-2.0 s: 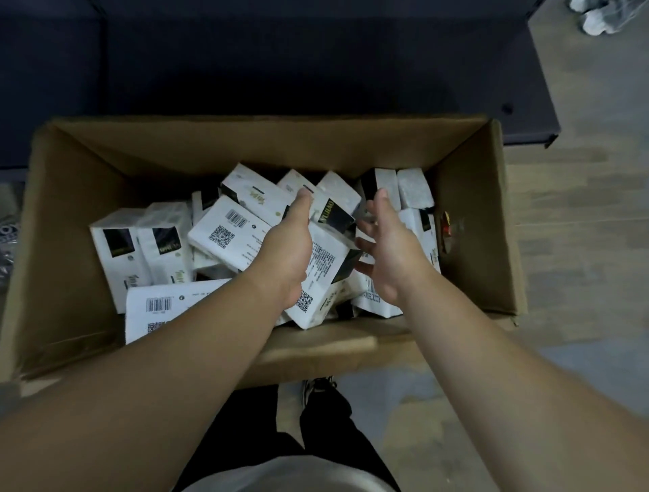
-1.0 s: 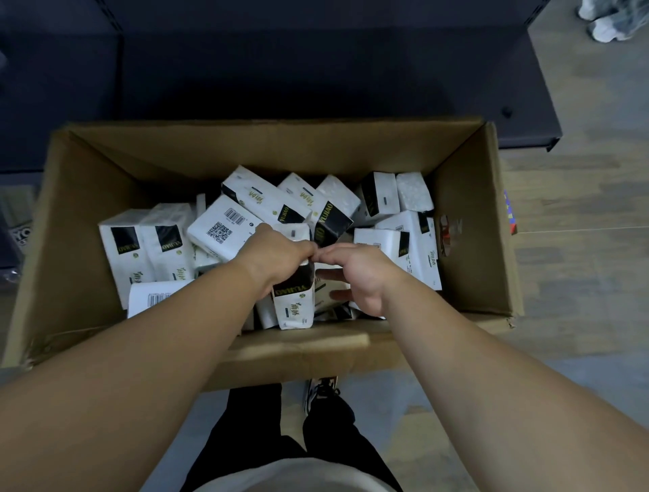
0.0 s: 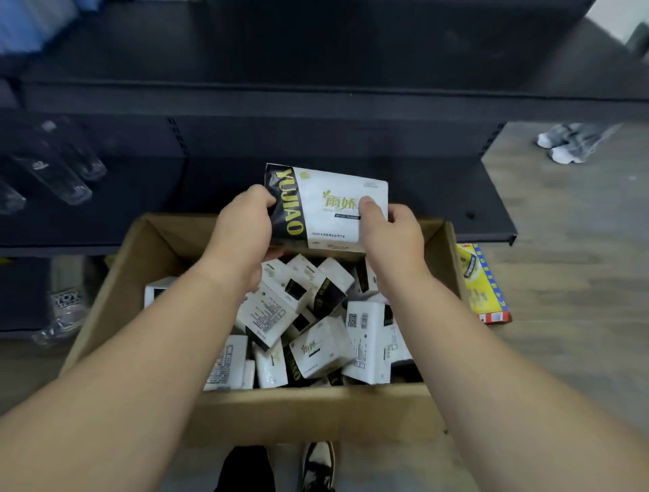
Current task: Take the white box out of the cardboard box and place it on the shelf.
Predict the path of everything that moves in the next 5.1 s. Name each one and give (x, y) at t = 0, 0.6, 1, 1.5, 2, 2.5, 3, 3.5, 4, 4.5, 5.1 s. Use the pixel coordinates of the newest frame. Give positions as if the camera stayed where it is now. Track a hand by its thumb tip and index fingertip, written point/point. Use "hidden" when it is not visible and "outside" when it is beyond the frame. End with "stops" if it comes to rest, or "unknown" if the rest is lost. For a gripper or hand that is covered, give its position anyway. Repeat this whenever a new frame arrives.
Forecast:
white and black tissue pack: (327, 208) (354, 5) outside outside outside outside outside outside outside outside outside
left hand: (270, 197)/(285, 196) outside outside outside outside outside outside outside outside outside outside
right hand: (368, 195)/(369, 208) outside/(436, 1) outside outside outside outside outside outside outside outside outside

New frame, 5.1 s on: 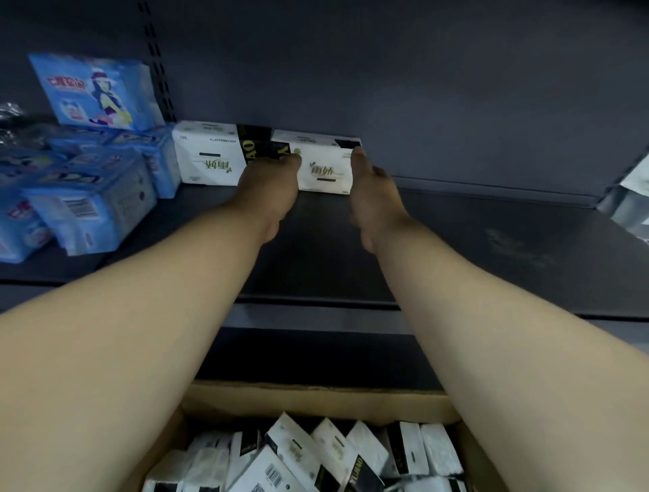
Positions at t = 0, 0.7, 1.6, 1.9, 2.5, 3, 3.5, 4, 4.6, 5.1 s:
white and black tissue pack: outside outside outside outside outside outside outside outside outside (424, 454)
left hand: (296, 152)/(297, 168) (388, 191)/(376, 207) (542, 398)/(538, 410) (509, 420)/(483, 408) (450, 475)/outside outside/(431, 486) outside outside (430, 462)/(391, 465) (405, 434)/(409, 443)
right hand: (355, 147)/(350, 170) (468, 195)/(447, 214) (615, 393)/(561, 379) (578, 412)/(531, 400) (493, 463)/(475, 463) outside outside outside outside (478, 477)/(492, 459)

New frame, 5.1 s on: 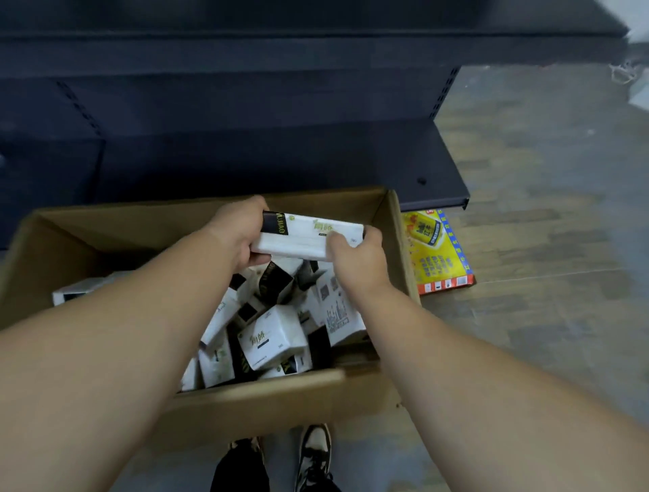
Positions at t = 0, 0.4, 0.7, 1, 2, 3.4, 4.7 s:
white and black tissue pack: (308, 236) (294, 177) (291, 114) (273, 33) outside outside outside
left hand: (270, 209)/(274, 217) (223, 122)/(243, 158) (180, 23)/(220, 100) outside/(188, 15) outside outside outside
right hand: (335, 232)/(362, 225) (343, 167)/(354, 163) (342, 82)/(352, 94) outside/(360, 3) outside outside outside

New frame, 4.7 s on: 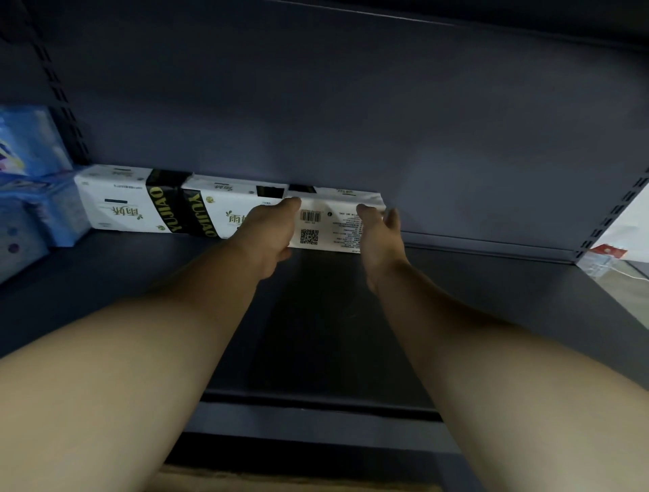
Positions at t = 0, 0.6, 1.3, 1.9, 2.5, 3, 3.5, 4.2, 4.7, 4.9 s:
left hand: (299, 200)/(302, 214) (295, 197)/(297, 228) (297, 390)/(300, 370) outside outside outside outside outside outside outside
right hand: (360, 208)/(379, 209) (378, 220)/(406, 221) (409, 422)/(431, 374) outside outside outside outside outside outside outside

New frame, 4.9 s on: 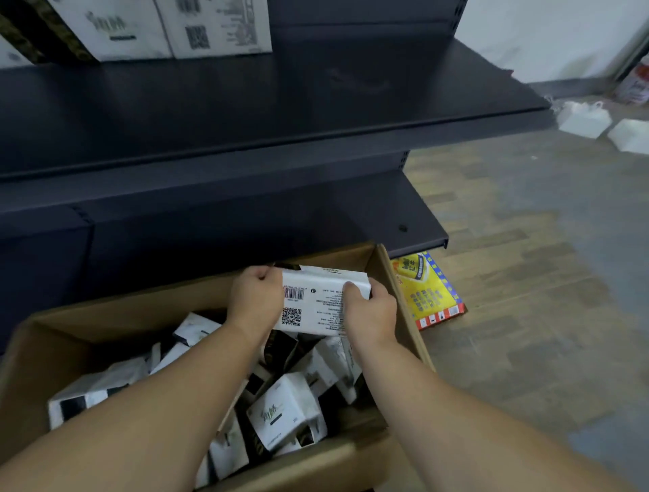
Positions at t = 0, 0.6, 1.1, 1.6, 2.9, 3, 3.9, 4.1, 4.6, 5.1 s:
white and black tissue pack: (318, 300) (290, 238) (278, 97) (354, 52) (330, 23) (325, 21) (316, 13) (318, 9) (315, 17) (315, 17)
left hand: (272, 270)/(283, 280) (207, 197)/(226, 198) (166, 33)/(187, 55) (289, 0)/(304, 12) (290, 0)/outside outside outside/(297, 5) outside outside outside
right hand: (343, 279)/(348, 278) (328, 207)/(344, 199) (325, 55)/(342, 49) (393, 16)/(406, 12) (357, 8)/(364, 4) (354, 5)/(361, 3) (349, 16)/outside (345, 5)/outside outside outside

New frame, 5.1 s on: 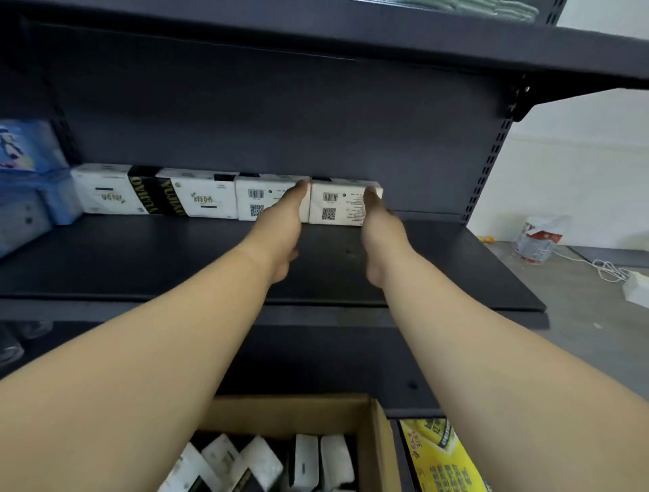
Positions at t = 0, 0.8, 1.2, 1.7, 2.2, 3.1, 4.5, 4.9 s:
white and black tissue pack: hidden outside outside outside outside outside (277, 396) (286, 347)
left hand: (305, 180)/(301, 195) (271, 320)/(275, 321) (284, 373)/(282, 377) (272, 416)/(268, 429) (215, 474)/outside outside (230, 363)/(229, 364) (233, 306)/(232, 305)
right hand: (367, 190)/(359, 211) (338, 326)/(351, 337) (332, 378)/(340, 393) (312, 420)/(321, 440) (255, 477)/outside outside (318, 401)/(326, 408) (335, 350)/(346, 345)

